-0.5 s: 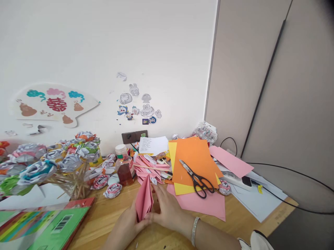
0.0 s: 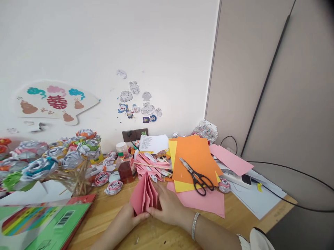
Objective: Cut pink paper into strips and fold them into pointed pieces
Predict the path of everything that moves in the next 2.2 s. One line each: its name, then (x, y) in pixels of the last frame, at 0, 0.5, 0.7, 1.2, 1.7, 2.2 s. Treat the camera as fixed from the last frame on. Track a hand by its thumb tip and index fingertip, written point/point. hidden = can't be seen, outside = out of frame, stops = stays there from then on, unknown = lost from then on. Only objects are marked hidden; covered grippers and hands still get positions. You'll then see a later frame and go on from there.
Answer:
folded pink paper sheets: (145, 195) (147, 190) (148, 188) (149, 187) (148, 183) (150, 189)
left hand: (149, 211)/(149, 195) (139, 203)/(145, 198) (138, 201)/(144, 200) (139, 197)/(140, 205) (136, 197)/(140, 198) (139, 193)/(137, 209)
right hand: (148, 213)/(150, 182) (161, 200)/(154, 180) (161, 194)/(158, 178) (165, 184)/(160, 176) (165, 185)/(161, 179) (169, 178)/(165, 174)

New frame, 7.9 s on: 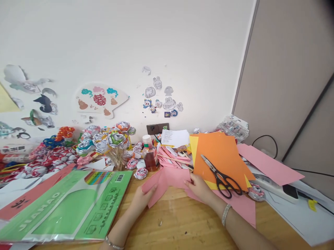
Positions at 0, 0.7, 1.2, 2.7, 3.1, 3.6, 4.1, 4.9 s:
folded pink paper sheets: (168, 178) (180, 181) (178, 182) (181, 182) stops
black smartphone: hidden hidden hidden hidden (79, 237) (79, 237) (79, 237) (82, 227)
white power bank: hidden outside outside (40, 238) (127, 209) (132, 209) (132, 220) (128, 224)
left hand: (158, 184)/(159, 182) (133, 203)/(133, 193) (100, 232)/(106, 206) outside/(31, 233) (125, 220)/(117, 215) (132, 220)/(124, 215) (104, 234)/(103, 240) (98, 217)/(84, 221)
right hand: (185, 181)/(185, 182) (195, 173)/(191, 168) (193, 176)/(188, 173) (71, 223)/(73, 224) (133, 197)/(137, 180) (133, 189)/(135, 184) (126, 195)/(125, 192) (119, 204)/(115, 208)

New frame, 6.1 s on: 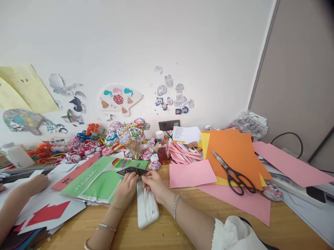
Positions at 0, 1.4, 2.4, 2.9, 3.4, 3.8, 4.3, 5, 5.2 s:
folded pink paper sheets: (192, 174) (192, 174) (192, 174) (192, 174) (192, 171) (189, 173) (188, 176) (186, 170) (184, 165)
black smartphone: (133, 172) (135, 171) (138, 189) (117, 167) stops
white power bank: (147, 205) (148, 206) (145, 192) (123, 177) stops
left hand: (136, 179)/(139, 178) (138, 184)/(141, 184) (132, 192)/(126, 183) unknown
right hand: (142, 176)/(148, 176) (143, 177)/(144, 177) (145, 201)/(140, 183) (123, 171)/(123, 167) (182, 177)/(178, 178) (211, 167)/(212, 165) unknown

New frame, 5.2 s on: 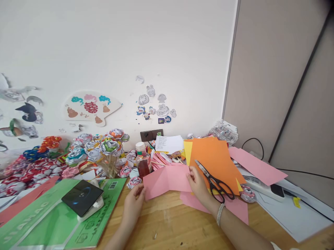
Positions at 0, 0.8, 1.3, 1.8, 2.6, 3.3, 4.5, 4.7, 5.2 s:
folded pink paper sheets: (168, 180) (166, 179) (166, 179) (166, 178) (163, 184) (161, 196) (164, 200) (164, 202) (168, 202)
left hand: (147, 187)/(149, 185) (145, 192)/(147, 195) (146, 192)/(149, 193) (148, 192)/(150, 190) (157, 194)/(160, 192) (159, 197)/(164, 201) (162, 193)/(174, 209) (165, 195)/(175, 215) (168, 196)/(168, 225)
right hand: (188, 174)/(185, 171) (182, 186)/(180, 186) (182, 186)/(181, 187) (182, 186)/(181, 187) (176, 192)/(173, 185) (160, 205)/(165, 182) (173, 185)/(171, 190) (173, 185)/(170, 192) (174, 183)/(175, 192)

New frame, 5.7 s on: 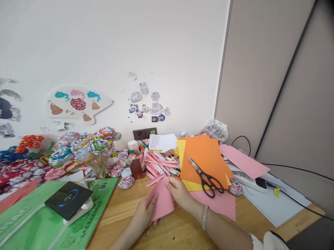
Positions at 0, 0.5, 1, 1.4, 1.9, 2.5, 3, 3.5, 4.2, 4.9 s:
folded pink paper sheets: (161, 199) (159, 197) (154, 193) (151, 192) (150, 191) (154, 194) (158, 198) (161, 204) (154, 191) (155, 193)
left hand: (160, 193)/(161, 210) (158, 191)/(161, 207) (151, 188)/(155, 209) (148, 187)/(152, 212) (147, 186)/(151, 209) (151, 188)/(151, 208) (156, 193)/(157, 212) (159, 196)/(162, 211) (155, 200)/(155, 187) unknown
right hand: (166, 182)/(171, 188) (165, 183)/(169, 190) (162, 188)/(162, 194) (162, 190)/(158, 191) (162, 189)/(160, 195) (163, 189)/(164, 197) (165, 184)/(169, 193) (168, 182)/(172, 192) (152, 215)/(156, 180) (153, 213)/(153, 194)

